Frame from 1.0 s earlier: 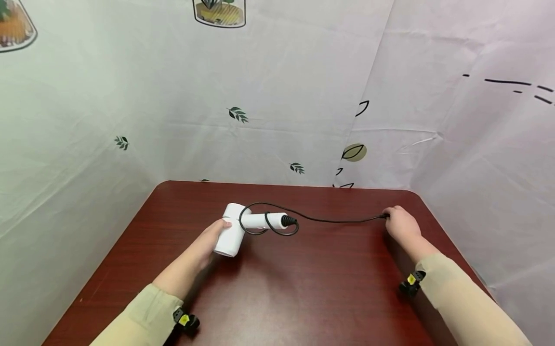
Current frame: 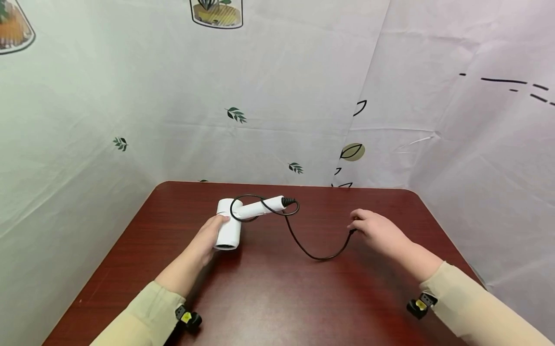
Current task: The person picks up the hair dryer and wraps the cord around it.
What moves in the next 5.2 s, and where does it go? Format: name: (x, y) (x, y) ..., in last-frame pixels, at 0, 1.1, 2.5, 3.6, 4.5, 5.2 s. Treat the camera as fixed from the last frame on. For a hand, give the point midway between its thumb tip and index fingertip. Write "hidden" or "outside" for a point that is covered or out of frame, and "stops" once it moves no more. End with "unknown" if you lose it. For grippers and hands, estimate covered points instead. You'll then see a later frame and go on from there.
white hair dryer with black cord: (243, 214) (246, 219) (259, 237) (262, 252) stops
left hand: (223, 219) (225, 220) (240, 230) (244, 238) stops
right hand: (352, 231) (306, 250) (292, 200) (307, 179) (336, 169) (347, 167)

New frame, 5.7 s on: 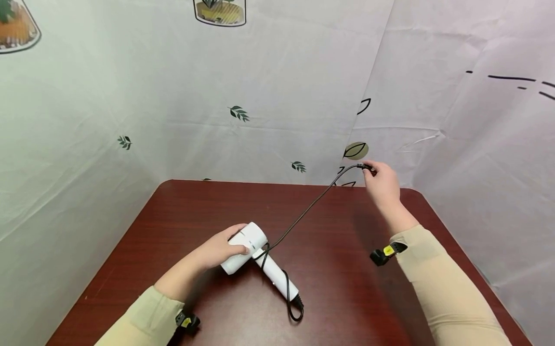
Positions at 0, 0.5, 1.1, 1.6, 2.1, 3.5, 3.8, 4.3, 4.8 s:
white hair dryer with black cord: (259, 255) (257, 254) (258, 255) (258, 253) (256, 242) (247, 210) (246, 210) (247, 214) (249, 222)
left hand: (243, 241) (241, 240) (241, 242) (241, 240) (236, 231) (222, 209) (222, 209) (221, 213) (226, 219)
right hand: (364, 165) (372, 169) (376, 175) (375, 184) (376, 202) (345, 243) (334, 253) (317, 257) (305, 231)

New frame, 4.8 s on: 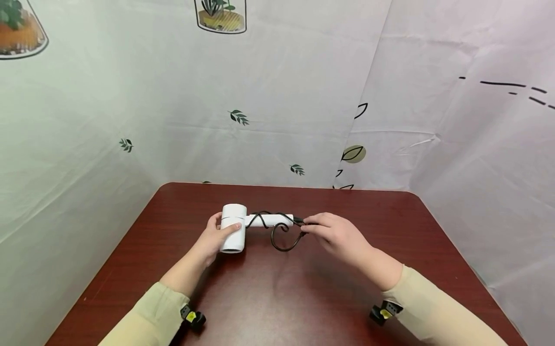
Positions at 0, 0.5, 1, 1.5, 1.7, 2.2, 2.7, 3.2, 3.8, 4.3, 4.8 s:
white hair dryer with black cord: (248, 223) (253, 227) (252, 229) (252, 231) (252, 232) (257, 236) (259, 244) (260, 249) (261, 249) (263, 250) (265, 252)
left hand: (226, 220) (231, 223) (230, 224) (231, 226) (231, 226) (235, 229) (241, 235) (242, 239) (243, 239) (245, 239) (247, 242)
right hand: (304, 232) (297, 224) (292, 219) (285, 217) (284, 216) (279, 203) (284, 181) (297, 173) (303, 173) (299, 166) (301, 161)

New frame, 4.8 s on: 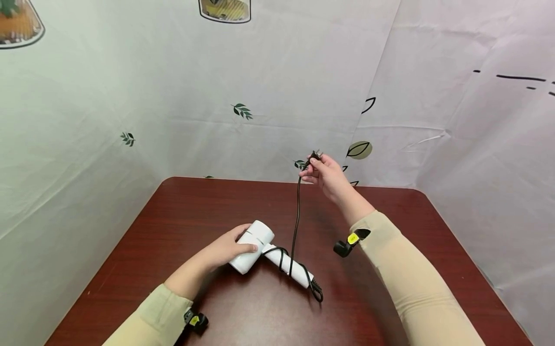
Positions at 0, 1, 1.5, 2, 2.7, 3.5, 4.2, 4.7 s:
white hair dryer with black cord: (268, 250) (270, 252) (269, 250) (267, 247) (261, 236) (264, 234) (266, 230) (265, 220)
left hand: (250, 239) (252, 240) (250, 239) (246, 236) (238, 227) (242, 227) (243, 225) (239, 217)
right hand: (306, 158) (311, 162) (317, 174) (317, 187) (321, 201) (324, 205) (320, 211) (319, 222)

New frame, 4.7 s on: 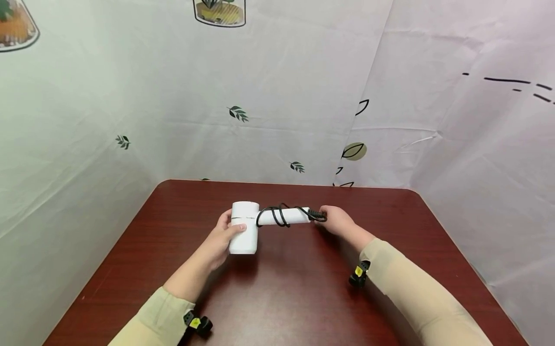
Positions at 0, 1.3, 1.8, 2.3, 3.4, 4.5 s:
white hair dryer with black cord: (261, 221) (249, 209) (248, 212) (248, 213) (250, 219) (261, 232)
left hand: (236, 218) (222, 211) (222, 213) (222, 213) (224, 218) (237, 227)
right hand: (315, 223) (290, 272) (284, 275) (285, 256) (296, 210) (306, 178)

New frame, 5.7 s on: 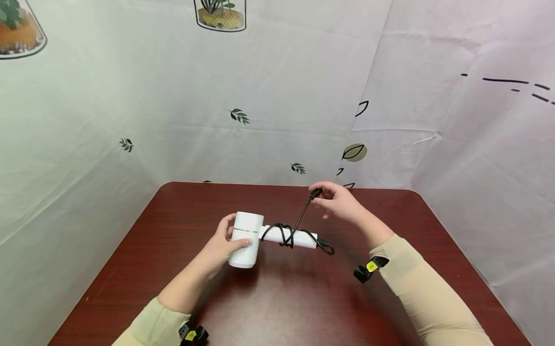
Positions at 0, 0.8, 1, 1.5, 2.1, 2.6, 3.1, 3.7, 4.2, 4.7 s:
white hair dryer with black cord: (264, 235) (268, 232) (267, 230) (264, 224) (266, 222) (267, 223) (268, 229) stops
right hand: (308, 197) (305, 216) (304, 222) (300, 233) (297, 233) (298, 232) (299, 240) (300, 243) stops

